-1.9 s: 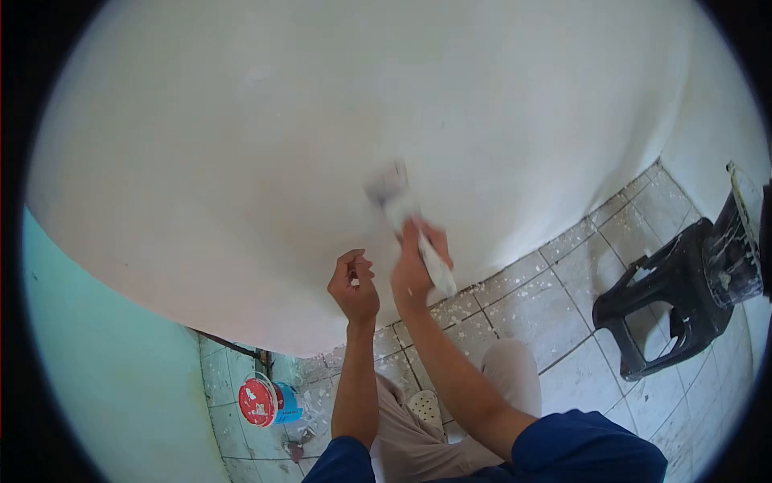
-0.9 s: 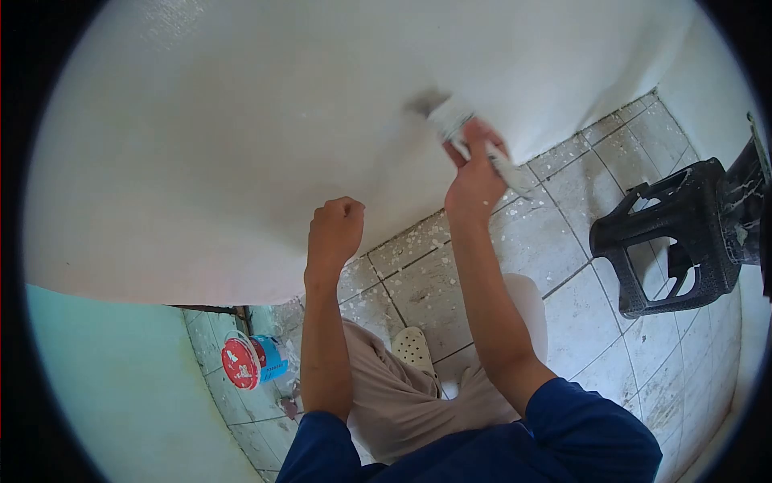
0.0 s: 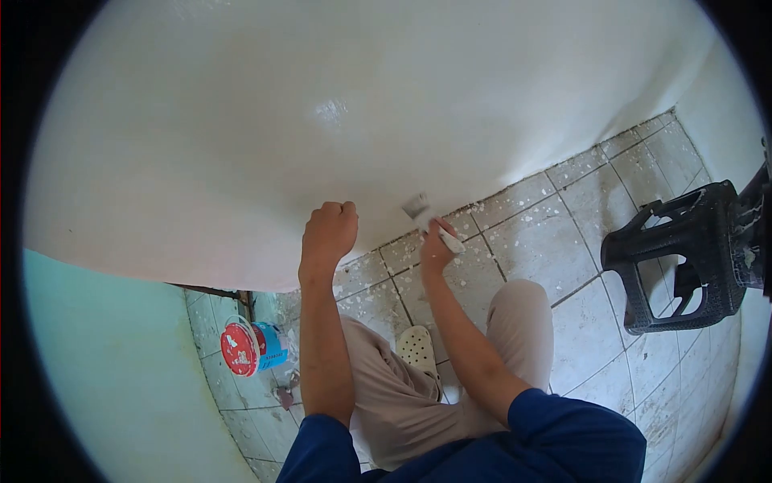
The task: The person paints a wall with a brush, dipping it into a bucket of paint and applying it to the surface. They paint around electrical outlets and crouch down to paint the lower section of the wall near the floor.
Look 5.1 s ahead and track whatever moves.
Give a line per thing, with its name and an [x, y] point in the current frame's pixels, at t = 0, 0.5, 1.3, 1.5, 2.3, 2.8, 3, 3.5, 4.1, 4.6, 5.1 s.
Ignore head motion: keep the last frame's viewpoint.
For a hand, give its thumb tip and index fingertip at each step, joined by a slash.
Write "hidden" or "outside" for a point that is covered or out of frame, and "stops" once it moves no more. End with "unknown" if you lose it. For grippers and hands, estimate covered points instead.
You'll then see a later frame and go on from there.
white paintbrush: [429, 222] [426, 202] [433, 255] [407, 206] [432, 244] [421, 233] [452, 231] hidden hidden hidden hidden
right hand: [435, 219]/[437, 217] [429, 201]/[432, 199] [428, 244]/[428, 243] [419, 208]/[421, 205] [433, 237]/[435, 237] [426, 231]/[428, 231] [456, 233]/[459, 233] unknown

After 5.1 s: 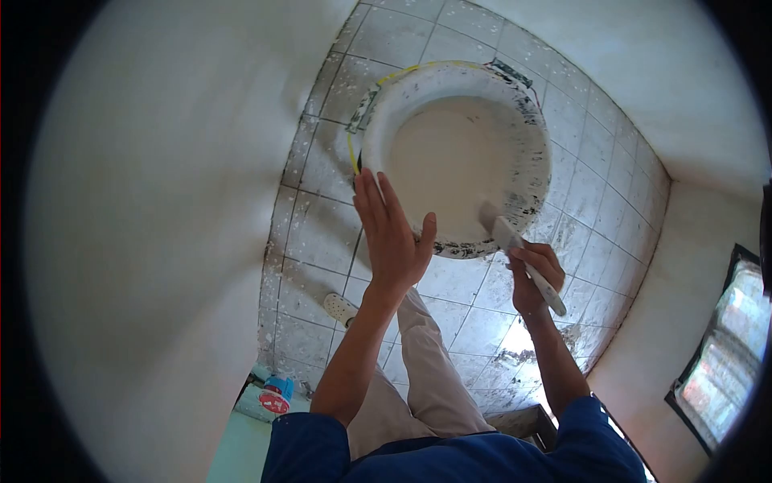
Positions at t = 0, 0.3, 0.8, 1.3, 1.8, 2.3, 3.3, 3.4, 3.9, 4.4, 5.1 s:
white paintbrush: [514, 245] [525, 239] [527, 226] [402, 246] [270, 330] [276, 287] [263, 269] [257, 278] [266, 267] [274, 272] [263, 281]
left hand: [433, 214]/[380, 175] [426, 218]/[375, 178] [421, 222]/[369, 180] [311, 309]/[275, 289] [283, 387]/[267, 376] [279, 335]/[275, 328] [267, 303]/[266, 299] [266, 303]/[265, 299] [271, 305]/[271, 302] stops
right hand: [510, 255]/[514, 250] [528, 254]/[528, 247] [543, 238]/[543, 230] [426, 262]/[415, 236] [274, 337]/[273, 322] [276, 289]/[277, 278] [261, 269]/[264, 261] [255, 280]/[256, 270] [264, 268]/[267, 259] [270, 273]/[274, 265] [260, 281]/[263, 273]

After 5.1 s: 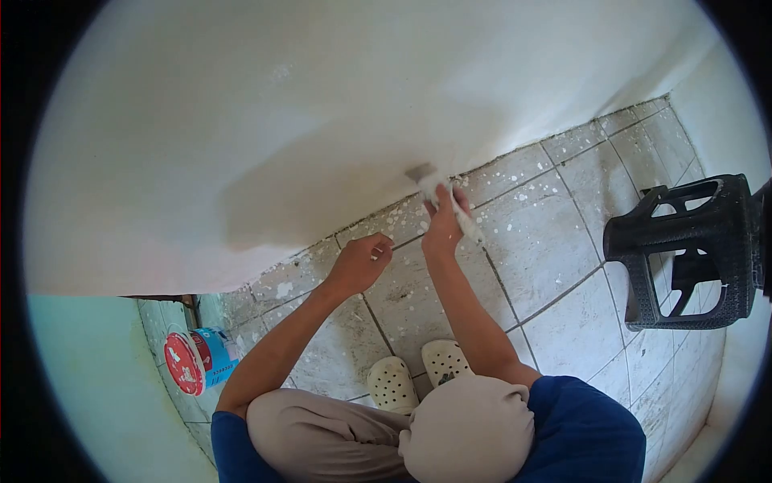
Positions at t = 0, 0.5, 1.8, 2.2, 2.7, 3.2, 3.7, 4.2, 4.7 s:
white paintbrush: [440, 196] [426, 225] [383, 246] [391, 223] [379, 196] [390, 216] [406, 224] [414, 213] [420, 184]
left hand: [390, 252]/[390, 246] [373, 257]/[372, 253] [352, 281]/[345, 286] [358, 276]/[349, 282] [372, 272]/[363, 275] [369, 268]/[362, 272] [369, 268]/[363, 272] [372, 270]/[365, 276] [371, 273]/[362, 280]
right hand: [444, 187]/[453, 186] [425, 217]/[433, 216] [378, 237]/[386, 234] [394, 217]/[405, 210] [376, 194]/[390, 187] [390, 211]/[402, 208] [405, 213]/[416, 211] [414, 207]/[425, 205] [427, 181]/[441, 176]

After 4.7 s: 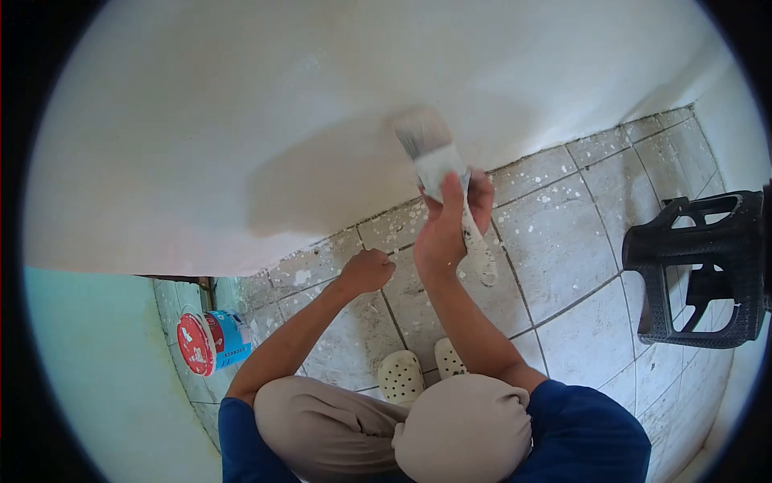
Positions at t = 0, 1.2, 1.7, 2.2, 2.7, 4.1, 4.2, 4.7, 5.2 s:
white paintbrush: [445, 179] [438, 217] [464, 217] [468, 205] [469, 199] [522, 118] [463, 139] [444, 166] [428, 179]
right hand: [452, 176]/[466, 172] [438, 206]/[447, 206] [460, 211]/[468, 211] [469, 194]/[476, 195] [469, 195]/[478, 196] [522, 118]/[533, 109] [472, 139]/[483, 138] [451, 164]/[466, 157] [433, 181]/[444, 176]

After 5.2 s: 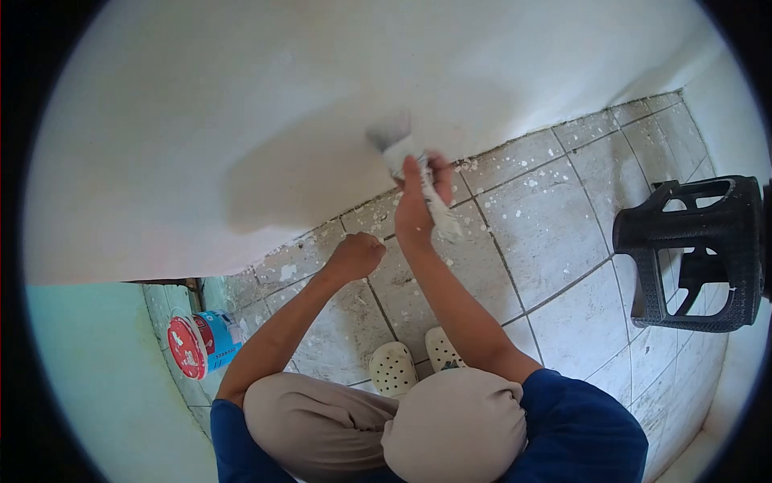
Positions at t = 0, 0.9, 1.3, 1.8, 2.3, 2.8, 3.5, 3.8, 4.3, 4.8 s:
white paintbrush: [410, 165] [417, 163] [434, 152] [415, 153] [416, 160] [477, 190] [407, 210] [465, 149] hidden hidden
left hand: [383, 250]/[377, 256] [384, 246]/[376, 253] [385, 248]/[377, 257] [377, 242]/[369, 250] [388, 239]/[378, 248] [387, 243]/[381, 246] [390, 265]/[379, 271] [381, 255]/[372, 264] [351, 260]/[349, 234] unknown
right hand: [414, 167]/[426, 162] [419, 160]/[432, 155] [435, 153]/[450, 146] [423, 150]/[438, 144] [427, 157]/[439, 149] [482, 183]/[488, 184] [408, 199]/[421, 198] [478, 152]/[484, 142] unknown

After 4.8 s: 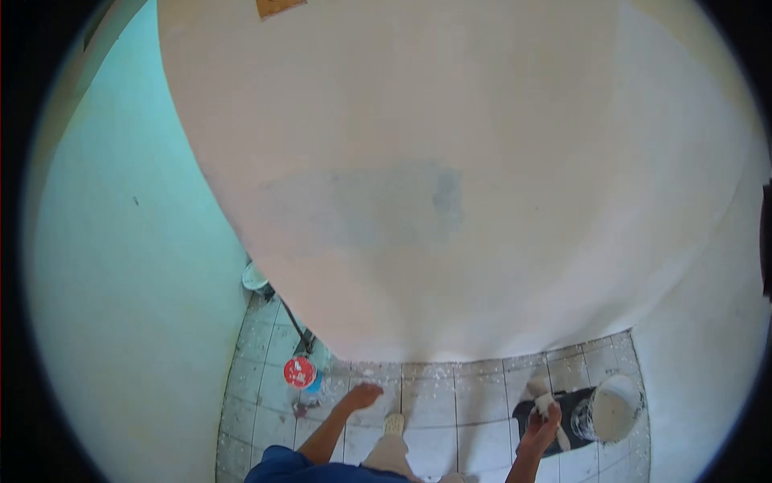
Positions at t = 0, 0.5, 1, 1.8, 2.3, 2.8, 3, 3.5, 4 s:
white paintbrush: [546, 407] [608, 472] [640, 475] [622, 413] [619, 415] [648, 414] [658, 406] [576, 349] [513, 294]
left hand: [377, 394]/[381, 392] [502, 465]/[504, 453] [550, 442]/[552, 433] [603, 425]/[601, 410] [598, 427]/[599, 411] [584, 404]/[579, 394] [523, 422]/[519, 416] [402, 427]/[399, 418] [397, 324]/[398, 315]
right hand: [555, 407]/[554, 404] [618, 472]/[613, 468] [649, 475]/[645, 473] [619, 413]/[623, 408] [618, 412]/[620, 409] [654, 414]/[651, 411] [663, 405]/[660, 402] [588, 348]/[585, 340] [522, 291]/[526, 288]

